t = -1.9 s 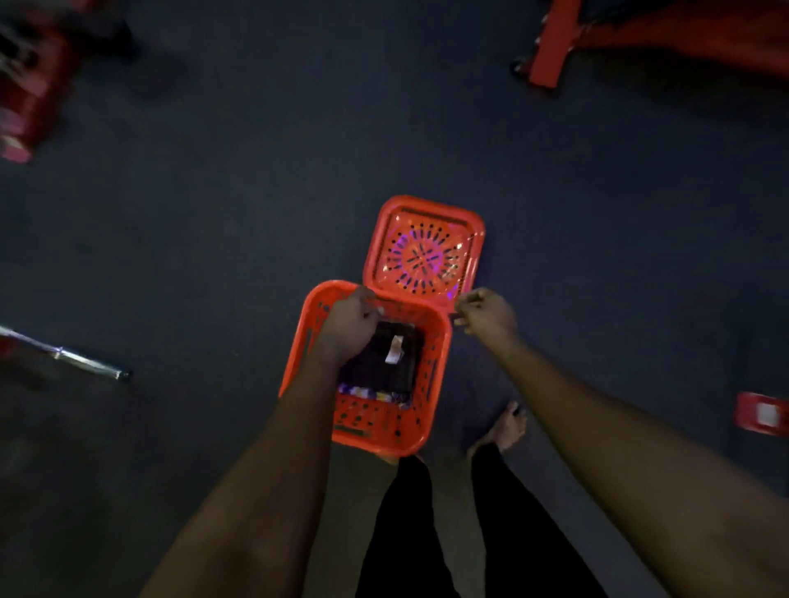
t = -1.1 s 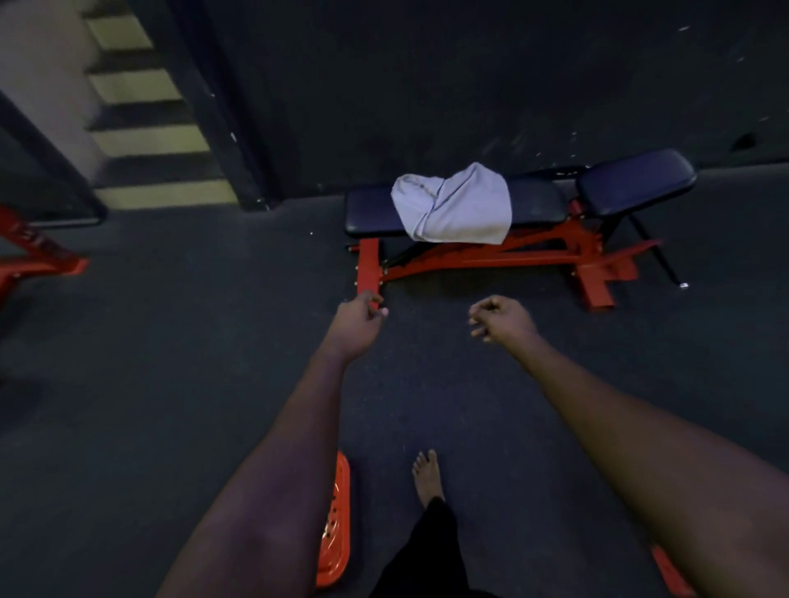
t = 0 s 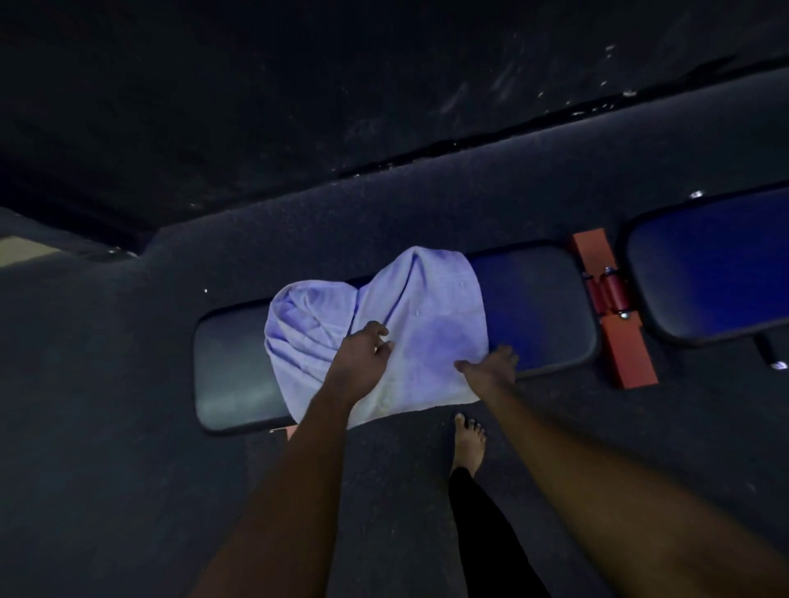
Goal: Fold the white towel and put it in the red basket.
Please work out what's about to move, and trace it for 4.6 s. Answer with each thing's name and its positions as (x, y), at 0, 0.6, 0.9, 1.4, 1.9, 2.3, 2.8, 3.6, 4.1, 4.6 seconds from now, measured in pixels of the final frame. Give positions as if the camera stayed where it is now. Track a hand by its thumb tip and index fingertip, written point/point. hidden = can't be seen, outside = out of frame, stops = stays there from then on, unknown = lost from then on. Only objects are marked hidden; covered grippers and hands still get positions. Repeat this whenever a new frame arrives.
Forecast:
white towel: (388, 327) (386, 352) (456, 461) (489, 588) outside hidden outside outside (325, 491) (277, 325)
left hand: (388, 342)/(385, 338) (377, 317)/(405, 260) (298, 561)/(371, 416) outside unknown
right hand: (455, 361)/(498, 352) (422, 342)/(394, 336) outside unknown

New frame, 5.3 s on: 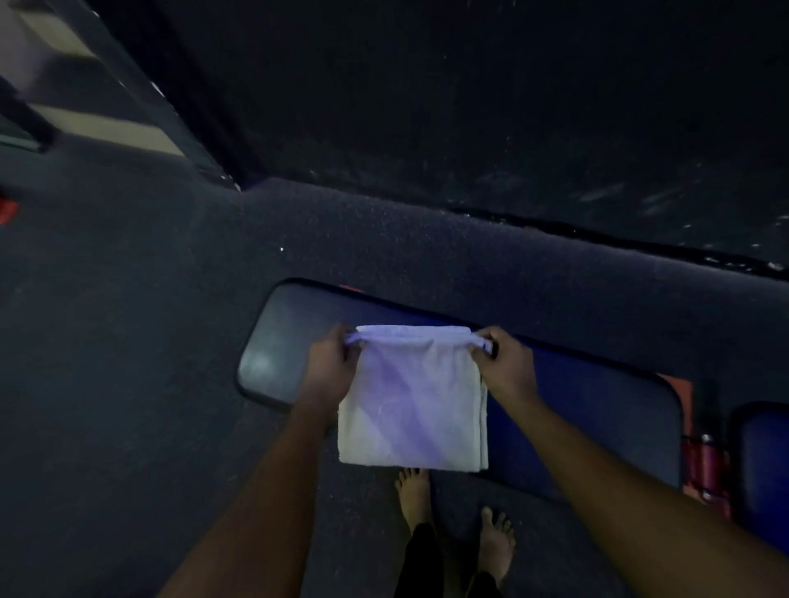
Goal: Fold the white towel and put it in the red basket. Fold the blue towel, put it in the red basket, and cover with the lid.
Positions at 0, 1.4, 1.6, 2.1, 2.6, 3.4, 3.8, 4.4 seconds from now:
white towel: (413, 398) outside outside outside outside outside outside hidden
right hand: (472, 346)/(473, 344) outside unknown

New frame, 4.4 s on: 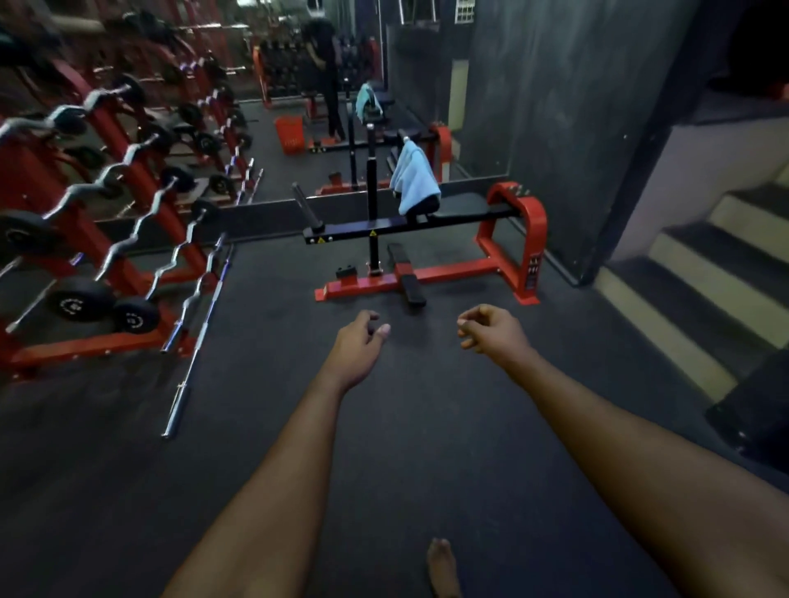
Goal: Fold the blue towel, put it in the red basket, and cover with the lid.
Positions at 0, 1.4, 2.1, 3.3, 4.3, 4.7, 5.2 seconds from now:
blue towel: (414, 176) (413, 165) (418, 156) (409, 145) (405, 135) (411, 153) (405, 132)
left hand: (386, 326)/(380, 320) (410, 196)/(402, 188) (421, 168)/(418, 168) (367, 64)/(371, 61) (334, 57)/(329, 58) (400, 68)/(395, 68) (401, 71)/(407, 56)
right hand: (463, 323)/(463, 326) (437, 186)/(430, 185) (435, 156)/(432, 156) (451, 88)/(455, 83) (469, 63)/(479, 69) (409, 74)/(411, 77) (407, 81)/(406, 75)

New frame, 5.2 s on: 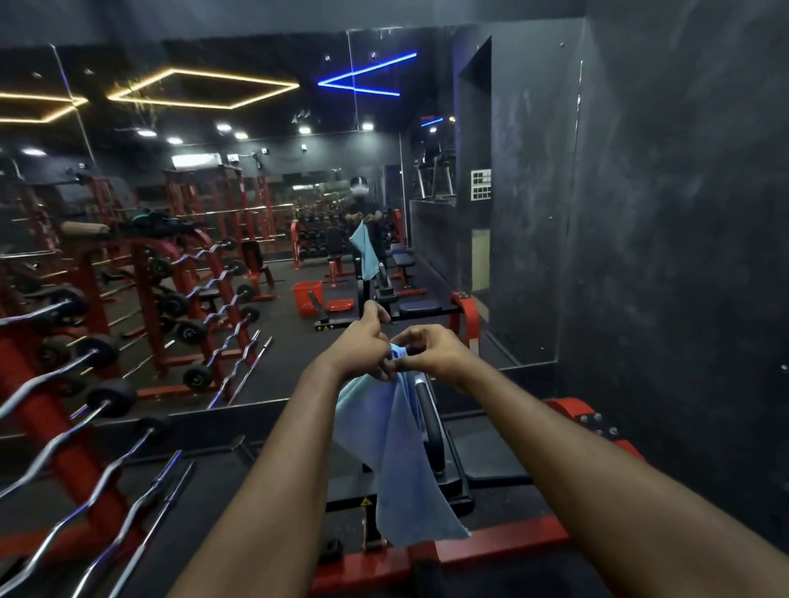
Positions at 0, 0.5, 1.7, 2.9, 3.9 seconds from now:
blue towel: (394, 450) (431, 440) (436, 412) (407, 425) (318, 478)
left hand: (378, 354)/(390, 322) (349, 385)/(348, 381) (362, 432)/(349, 425) (377, 342)/(388, 330) (262, 462)/(242, 464)
right hand: (391, 369)/(392, 351) (477, 314)/(464, 306) (543, 309)/(541, 307) (408, 375)/(407, 363) (368, 404)/(353, 397)

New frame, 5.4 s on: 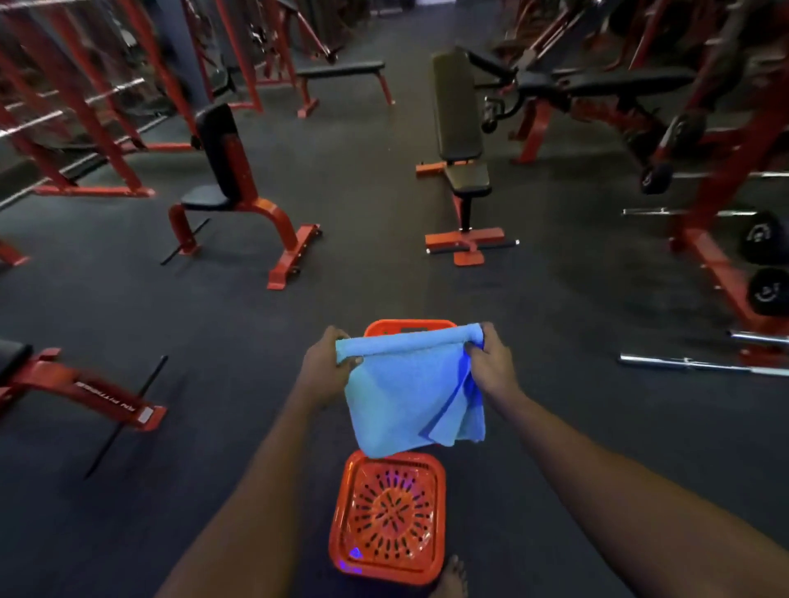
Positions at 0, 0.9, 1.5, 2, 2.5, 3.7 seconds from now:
red perforated basket lid: (391, 513) (391, 513) (391, 513) (388, 501) (383, 473) (411, 365)
left hand: (356, 361)/(347, 346) (367, 341)/(367, 337) (401, 436)/(403, 436) (422, 488)/(421, 495) (393, 439)/(393, 433) (382, 328)/(375, 339)
right hand: (472, 348)/(468, 343) (424, 344)/(430, 343) (430, 458)/(428, 457) (446, 498)/(436, 506) (432, 479)/(426, 491) (438, 342)/(456, 352)

